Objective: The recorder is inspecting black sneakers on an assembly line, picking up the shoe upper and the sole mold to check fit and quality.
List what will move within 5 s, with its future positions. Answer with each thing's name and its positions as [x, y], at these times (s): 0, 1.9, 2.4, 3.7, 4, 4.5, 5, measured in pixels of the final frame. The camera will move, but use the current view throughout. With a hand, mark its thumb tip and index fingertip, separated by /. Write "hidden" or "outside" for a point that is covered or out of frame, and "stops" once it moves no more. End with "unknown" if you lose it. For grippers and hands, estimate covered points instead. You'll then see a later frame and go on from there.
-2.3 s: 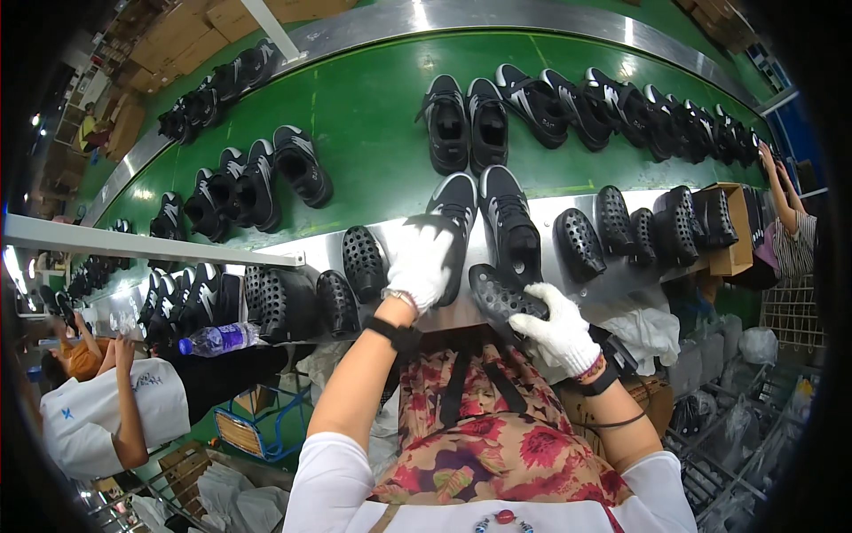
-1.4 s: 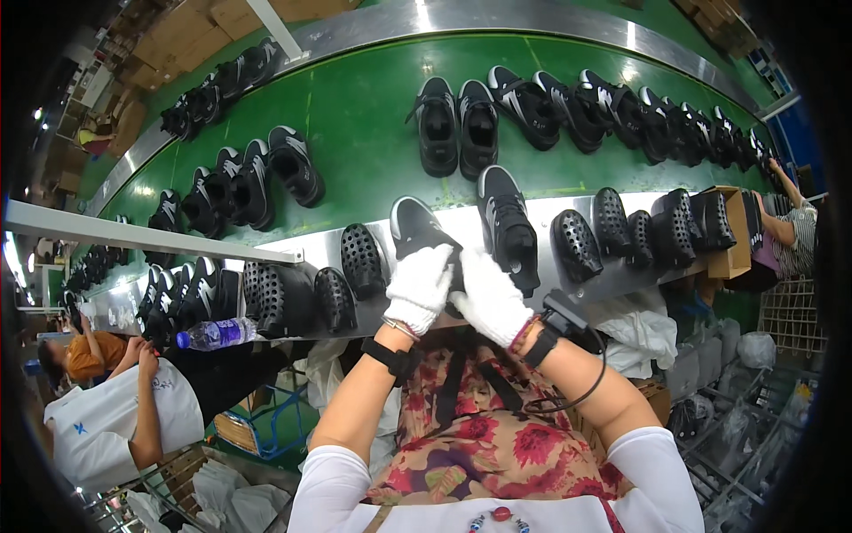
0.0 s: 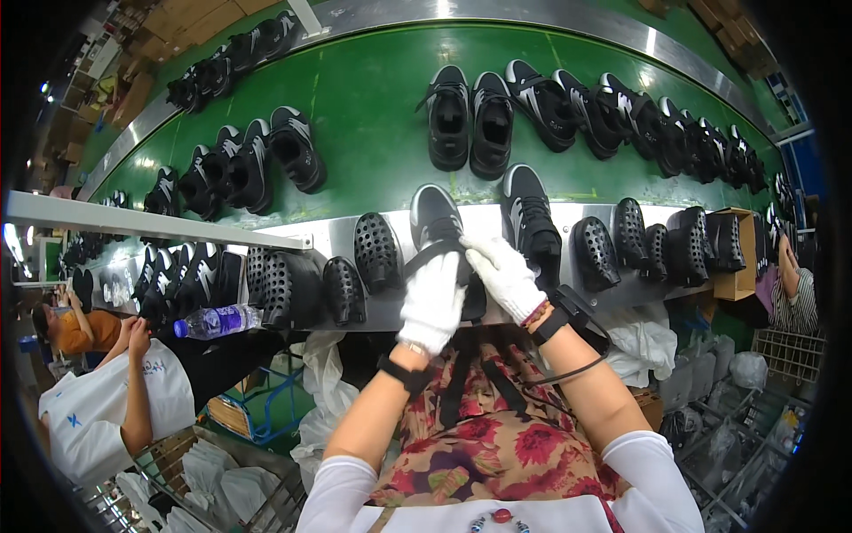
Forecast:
black sneaker: [442, 240] [305, 150] stops
black sneaker: [449, 117] [421, 102] [477, 215] [457, 219] stops
black sneaker: [491, 124] [468, 106] [534, 221] [529, 235] [514, 227] [529, 236] [513, 236]
black perforated shoe mold: hidden hidden hidden [543, 334] [540, 313] hidden hidden
left hand: [460, 288]/[452, 256] [427, 154]/[418, 130] [478, 303]/[470, 279] [525, 308]/[510, 276] [513, 259]/[508, 240] [513, 272]/[498, 228] [499, 261]/[479, 231]
right hand: [472, 257]/[466, 243] [464, 170]/[476, 153] [526, 312]/[532, 293] [542, 348]/[556, 322] [558, 342]/[565, 315] [518, 289]/[544, 262] [515, 272]/[526, 262]

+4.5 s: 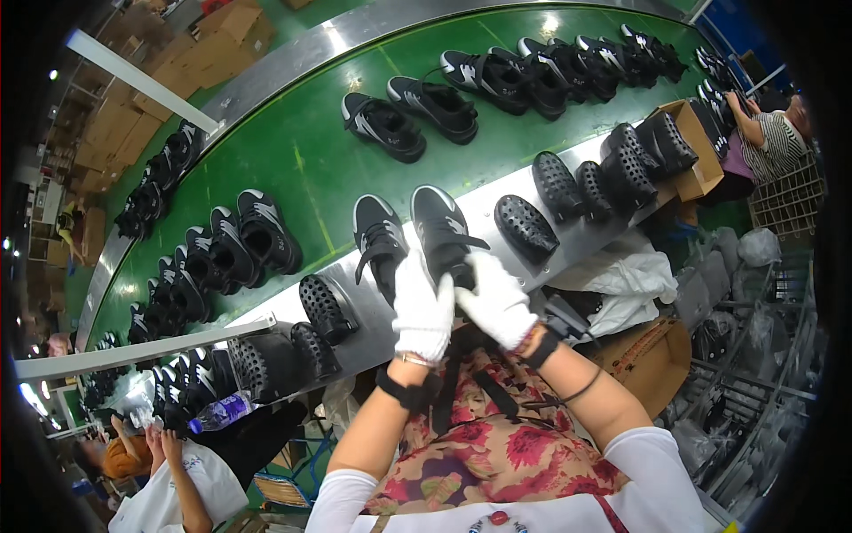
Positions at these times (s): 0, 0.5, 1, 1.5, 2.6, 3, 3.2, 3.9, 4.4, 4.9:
black sneaker: [381, 244] [381, 244] [381, 244] [381, 244] [381, 244] [381, 244] [379, 260] [363, 260] [352, 265] [366, 268]
black perforated shoe mold: [325, 308] [325, 308] [325, 308] [325, 308] [304, 320] [367, 313] [461, 280] hidden hidden hidden
left hand: [444, 278]/[412, 246] [435, 271]/[406, 253] [423, 279]/[427, 260] [437, 273]/[438, 254] [297, 325]/[296, 322] [340, 329]/[350, 320] [401, 301]/[369, 287] [388, 278]/[382, 263] [381, 284]/[374, 272] [387, 289]/[366, 293]
right hand: [456, 291]/[472, 256] [453, 276]/[464, 260] [472, 255]/[467, 251] [463, 272]/[462, 243] [339, 356]/[336, 326] [389, 342]/[394, 288] [477, 301]/[483, 260] [396, 292]/[408, 264] [397, 289]/[402, 271] [388, 288]/[398, 270]

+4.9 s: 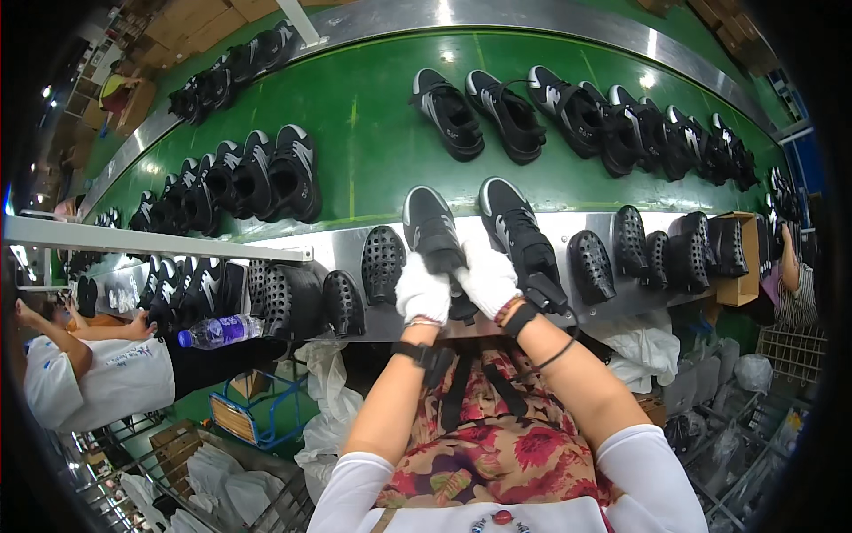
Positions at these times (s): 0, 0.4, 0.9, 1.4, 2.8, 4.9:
black sneaker: [437, 240] [435, 246] [441, 257] [444, 257] [316, 157] [316, 157]
black sneaker: [447, 115] [447, 115] [447, 115] [447, 115] [444, 157] [502, 226]
black sneaker: [505, 116] [505, 116] [505, 116] [505, 116] [492, 173] [522, 237]
left hand: [445, 268]/[421, 264] [445, 281]/[437, 263] [439, 303]/[415, 284] [449, 308]/[436, 287] [480, 212]/[465, 200] [531, 254]/[528, 244]
right hand: [448, 268]/[462, 255] [463, 261]/[464, 242] [465, 260]/[458, 247] [480, 259]/[473, 245] [502, 222]/[505, 211] [552, 313]/[567, 292]

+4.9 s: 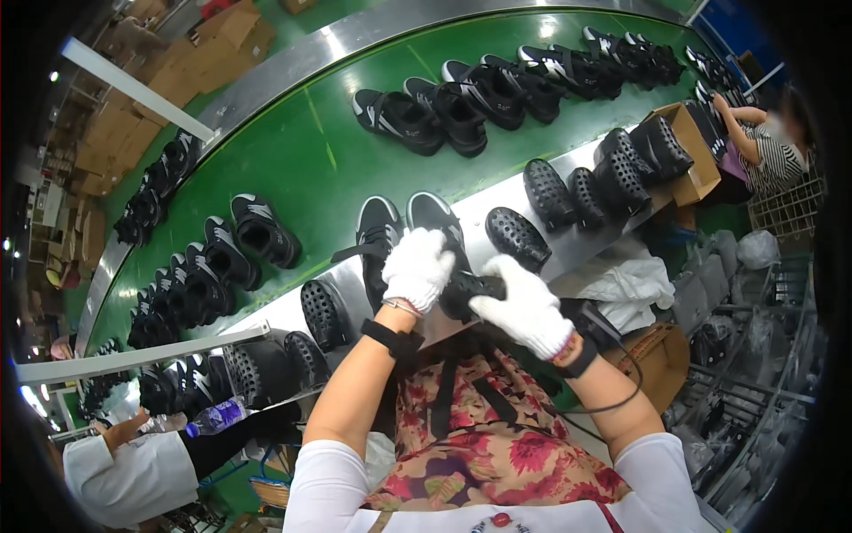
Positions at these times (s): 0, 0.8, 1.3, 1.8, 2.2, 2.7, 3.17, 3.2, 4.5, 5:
black sneaker: [438, 240] [445, 247] [443, 252] [448, 255] [445, 258] [439, 251] [441, 250] [448, 252] [428, 244] [431, 236]
black perforated shoe mold: [470, 292] [465, 279] hidden hidden hidden hidden [451, 256] [451, 256] [501, 246] [501, 246]
black perforated shoe mold: [587, 197] [587, 197] [587, 197] [587, 197] [587, 197] [587, 197] [587, 197] [587, 197] [582, 198] [531, 308]
left hand: [444, 253]/[440, 245] [458, 286]/[427, 253] [445, 282]/[422, 251] [441, 237]/[439, 234] [436, 233]/[436, 234] [453, 299]/[412, 256] [446, 293]/[416, 266] [447, 294]/[419, 267] [450, 297]/[434, 282] [478, 320]/[435, 256]
right hand: [477, 301]/[489, 275] [464, 297]/[471, 262] [468, 290]/[475, 262] [463, 239]/[460, 232] [461, 234]/[453, 234] [477, 286]/[466, 257] [465, 254]/[452, 245] [474, 249]/[457, 239] [600, 222]/[596, 206] [556, 289]/[544, 281]

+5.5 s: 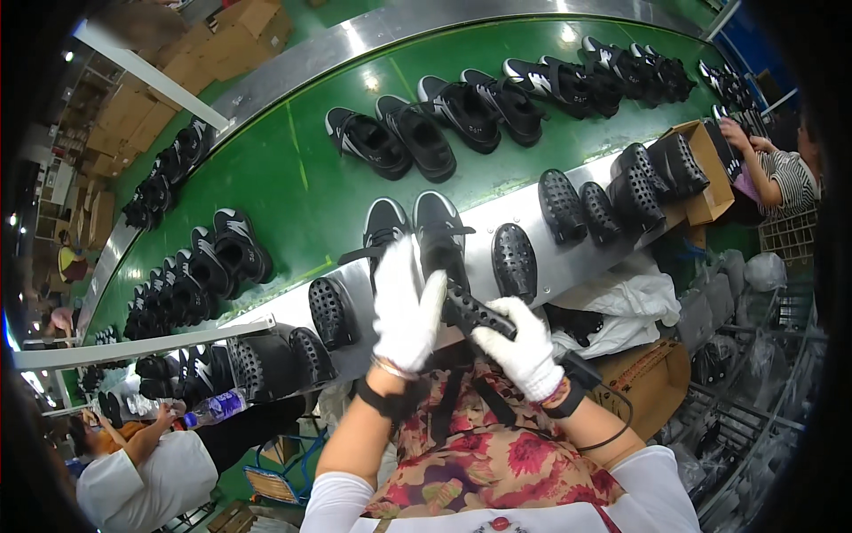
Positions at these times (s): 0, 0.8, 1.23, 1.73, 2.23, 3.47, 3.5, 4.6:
black sneaker: [441, 240] [434, 241] [438, 250] [447, 262] [450, 259] [398, 254] stops
black perforated shoe mold: [311, 357] [311, 357] [311, 357] [311, 357] [311, 357] [311, 357] [311, 357] [368, 342]
left hand: [440, 279]/[406, 238] [456, 270]/[450, 252] [446, 279]/[433, 253] [432, 286]/[424, 250] [451, 302]/[444, 272] [332, 397]/[313, 391] [325, 404]/[304, 398] [376, 341]/[365, 318]
right hand: [478, 335]/[488, 311] [458, 293]/[476, 267] [456, 279]/[470, 250] [461, 287]/[448, 278] [504, 279]/[507, 262] [394, 301]/[371, 290] [368, 321]/[346, 314] [398, 373]/[401, 323]

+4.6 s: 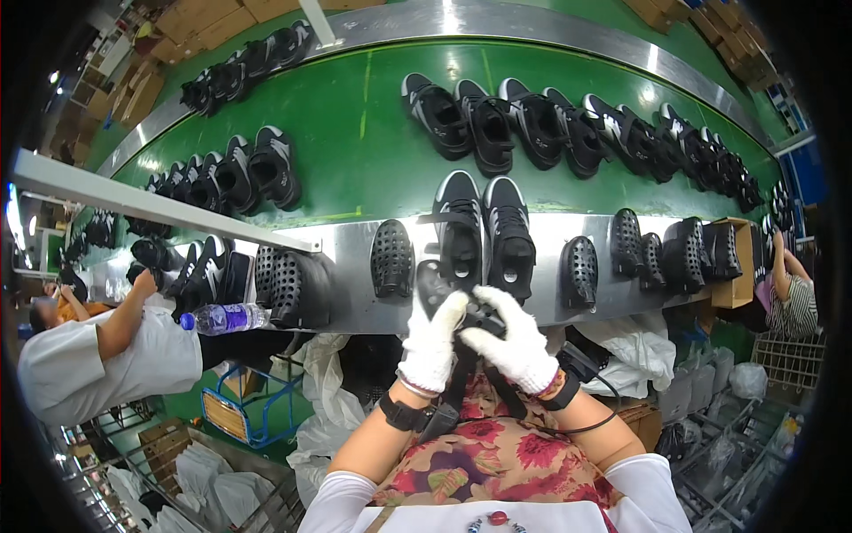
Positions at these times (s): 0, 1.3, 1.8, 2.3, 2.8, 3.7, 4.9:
black sneaker: [458, 227] [437, 246] [445, 259] [447, 257] [403, 210] [304, 178] [304, 178]
black sneaker: [509, 236] [509, 236] [509, 236] [509, 236] [464, 218] [350, 151] [350, 151]
black sneaker: [437, 116] [437, 116] [437, 116] [437, 116] [437, 116] [431, 192] [443, 219]
black sneaker: [485, 127] [485, 127] [485, 127] [485, 127] [485, 127] [481, 203] [506, 250]
left hand: [456, 298]/[442, 273] [448, 290]/[451, 264] [429, 288]/[406, 267] [446, 306]/[434, 294] [396, 233]/[374, 223] [467, 225]/[458, 214] [502, 241]/[492, 228]
right hand: [466, 337]/[481, 289] [467, 274]/[467, 252] [465, 263]/[460, 250] [485, 269]/[476, 252] [487, 281]/[484, 253] [491, 244]/[500, 231] [563, 317]/[567, 306]

